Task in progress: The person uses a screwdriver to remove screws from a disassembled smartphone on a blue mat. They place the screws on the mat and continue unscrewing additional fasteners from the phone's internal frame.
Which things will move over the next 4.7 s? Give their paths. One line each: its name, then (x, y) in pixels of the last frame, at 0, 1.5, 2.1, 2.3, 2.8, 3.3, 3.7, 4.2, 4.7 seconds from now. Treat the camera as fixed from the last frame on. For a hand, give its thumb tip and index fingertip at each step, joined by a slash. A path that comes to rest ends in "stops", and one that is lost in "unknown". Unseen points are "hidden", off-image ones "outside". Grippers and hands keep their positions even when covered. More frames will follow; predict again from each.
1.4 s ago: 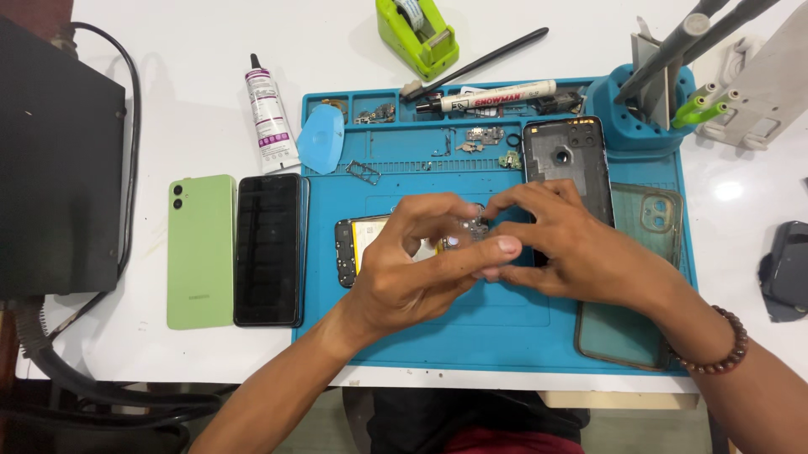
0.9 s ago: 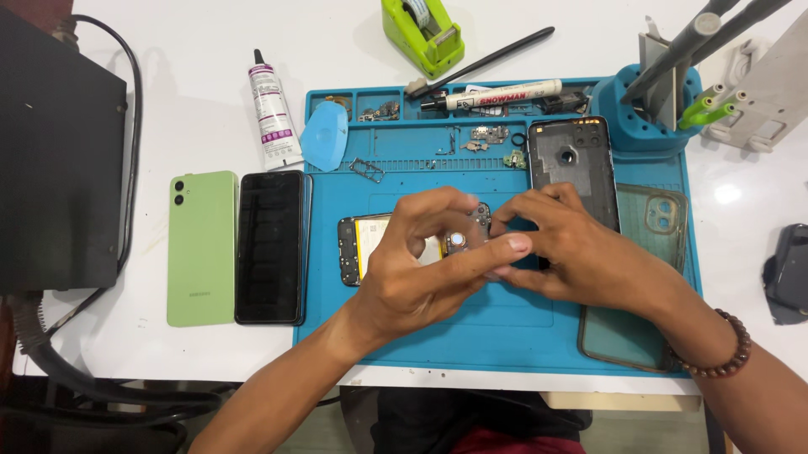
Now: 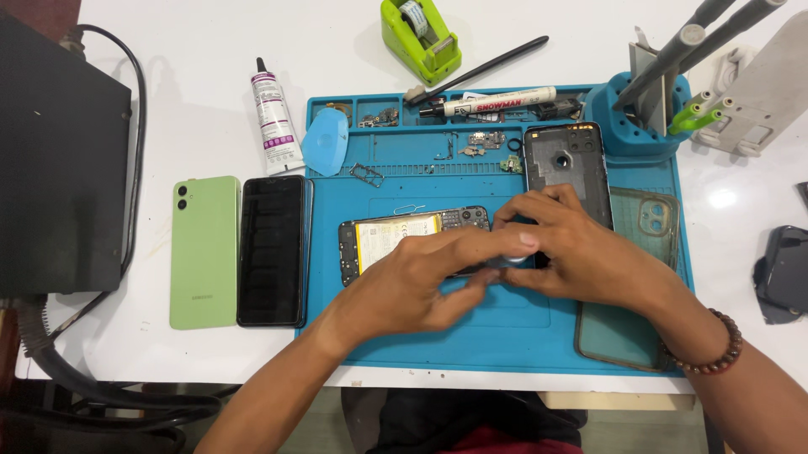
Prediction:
blue-grey precision screwdriver: (510, 256) (399, 143) (418, 156) (419, 156) (417, 157) (424, 157) (432, 161) (441, 168) (475, 189)
left hand: (494, 290)/(526, 236) (424, 161)/(375, 107) (441, 173)/(367, 109) (441, 173)/(367, 111) (446, 177)/(368, 110) (453, 186)/(382, 111) (457, 190)/(392, 111) (463, 199)/(400, 117) (481, 225)/(475, 153)
right hand: (506, 282)/(497, 249) (494, 230)/(496, 207) (495, 209)/(491, 191) (495, 214)/(493, 198) (498, 214)/(496, 201) (498, 217)/(494, 204) (496, 220)/(492, 209) (496, 230)/(490, 214) (529, 255)/(491, 236)

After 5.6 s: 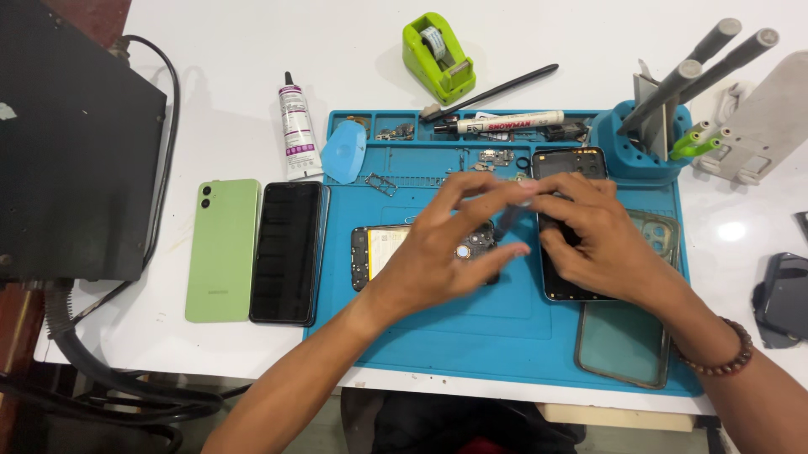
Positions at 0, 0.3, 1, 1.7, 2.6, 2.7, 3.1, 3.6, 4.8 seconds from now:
blue-grey precision screwdriver: (509, 217) (507, 222) (504, 216) (375, 158) (420, 177) (450, 189) (459, 189) (385, 153) (369, 165)
opened smartphone with exposed battery: (424, 256) (424, 256) (424, 256) (436, 258) (454, 248) (448, 265) (446, 273) stops
left hand: (520, 255)/(525, 189) (495, 247)/(523, 190) (509, 251)/(512, 188) (408, 179)/(399, 171) (446, 241)/(429, 211) (452, 254)/(440, 216) (458, 255)/(446, 218) (396, 154)/(395, 138) (377, 158)/(374, 149)
right hand: (546, 233)/(523, 206) (546, 239)/(518, 206) (599, 183)/(600, 158) (479, 298)/(462, 196) (564, 192)/(565, 160) (545, 237)/(547, 169) (489, 322)/(477, 230) (493, 322)/(486, 236) (428, 226)/(427, 220)

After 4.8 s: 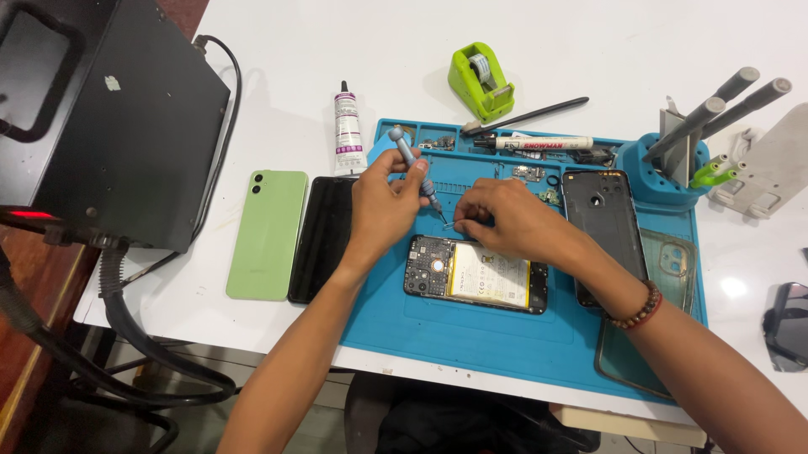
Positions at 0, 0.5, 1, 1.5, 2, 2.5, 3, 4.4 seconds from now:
blue-grey precision screwdriver: (415, 170) (407, 154) (471, 171) (511, 175) (516, 176) (529, 193) (531, 186) (503, 171)
opened smartphone with exposed battery: (476, 274) (476, 274) (474, 272) (459, 255) (458, 253) (458, 254) (463, 253) (466, 252)
metal SIM ejector pin: (456, 226) (460, 171) stops
left hand: (425, 164)/(421, 157) (412, 148)/(351, 101) (485, 183)/(455, 113) (524, 197)/(515, 134) (527, 200)/(526, 139) (547, 216)/(552, 150) (531, 203)/(543, 165) (526, 205)/(494, 131)
right hand: (462, 228)/(461, 224) (465, 161)/(467, 153) (530, 320)/(511, 216) (517, 302)/(517, 190) (516, 303)/(522, 195) (515, 304)/(528, 207) (517, 311)/(529, 197) (536, 240)/(531, 227)

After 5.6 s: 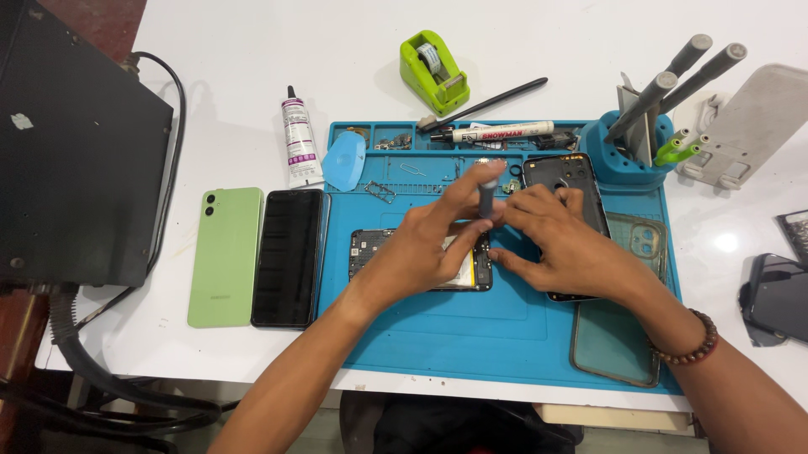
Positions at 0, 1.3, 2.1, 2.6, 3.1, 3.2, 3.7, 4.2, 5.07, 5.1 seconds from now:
blue-grey precision screwdriver: (486, 204) (480, 206) (452, 189) (455, 192) (484, 226) (478, 222) (471, 220) (471, 211) stops
left hand: (489, 232)/(490, 170) (485, 205)/(488, 171) (471, 211)/(439, 138) (474, 218)/(446, 143) (500, 245)/(503, 184) (496, 255)/(482, 188) (465, 212)/(472, 184) (478, 231)/(474, 185) (482, 240)/(469, 166) (482, 240)/(469, 165)
right hand: (495, 262)/(493, 223) (492, 261)/(490, 226) (482, 259)/(483, 239) (497, 232)/(501, 218) (503, 218)/(504, 205) (503, 218)/(505, 206) (496, 238)/(491, 215) (485, 270)/(487, 250) (501, 250)/(492, 229) (500, 251)/(492, 230)

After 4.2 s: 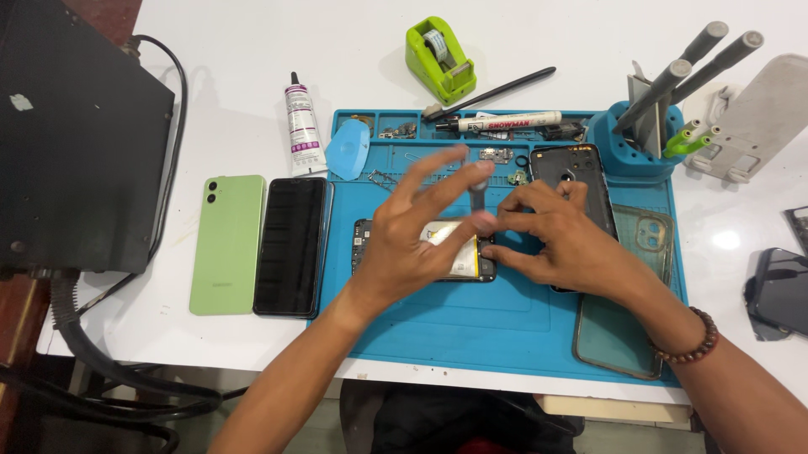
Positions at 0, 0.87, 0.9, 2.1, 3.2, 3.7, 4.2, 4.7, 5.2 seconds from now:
blue-grey precision screwdriver: (478, 202) (475, 202) (475, 202) (487, 228) (469, 191) (509, 222) (485, 213) (485, 213) (467, 188)
left hand: (486, 223)/(482, 174) (489, 232)/(477, 154) (489, 232)/(477, 154) (484, 224)/(497, 198) (486, 217)/(464, 148) (496, 241)/(518, 193) (489, 210)/(499, 179) (489, 212)/(497, 180) (485, 212)/(457, 141)
right hand: (490, 262)/(493, 242) (507, 242)/(498, 221) (507, 243)/(499, 222) (498, 273)/(487, 233) (513, 223)/(505, 201) (510, 242)/(502, 215) (496, 262)/(490, 223) (495, 262)/(494, 231) (495, 246)/(496, 233)

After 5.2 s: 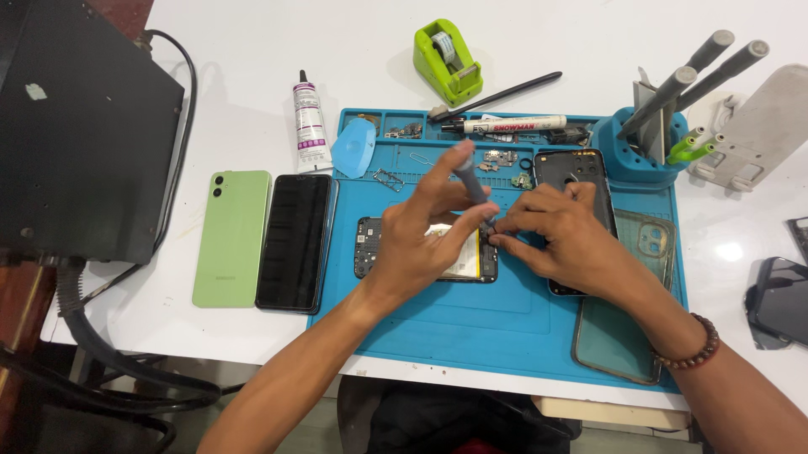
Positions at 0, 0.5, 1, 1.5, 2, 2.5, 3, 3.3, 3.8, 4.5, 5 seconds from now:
blue-grey precision screwdriver: (473, 189) (467, 191) (481, 198) (502, 224) (502, 218) (499, 217) (478, 194) (475, 193) (482, 202) (482, 213) (507, 235)
left hand: (490, 214)/(465, 143) (486, 214)/(458, 143) (496, 223)/(482, 155) (516, 241)/(520, 180) (505, 221)/(520, 190) (499, 217)/(512, 189) (495, 217)/(475, 149) (492, 225)/(475, 149) (499, 234)/(491, 161) (496, 240)/(489, 172) (495, 263)/(520, 201)
right hand: (499, 248)/(500, 236) (506, 247)/(505, 232) (510, 235)/(515, 219) (525, 226)/(524, 203) (511, 255)/(506, 227) (508, 258)/(508, 229) (498, 259)/(499, 240) (513, 233)/(505, 218) (518, 230)/(511, 206) (520, 251)/(518, 229) (522, 244)/(520, 224)

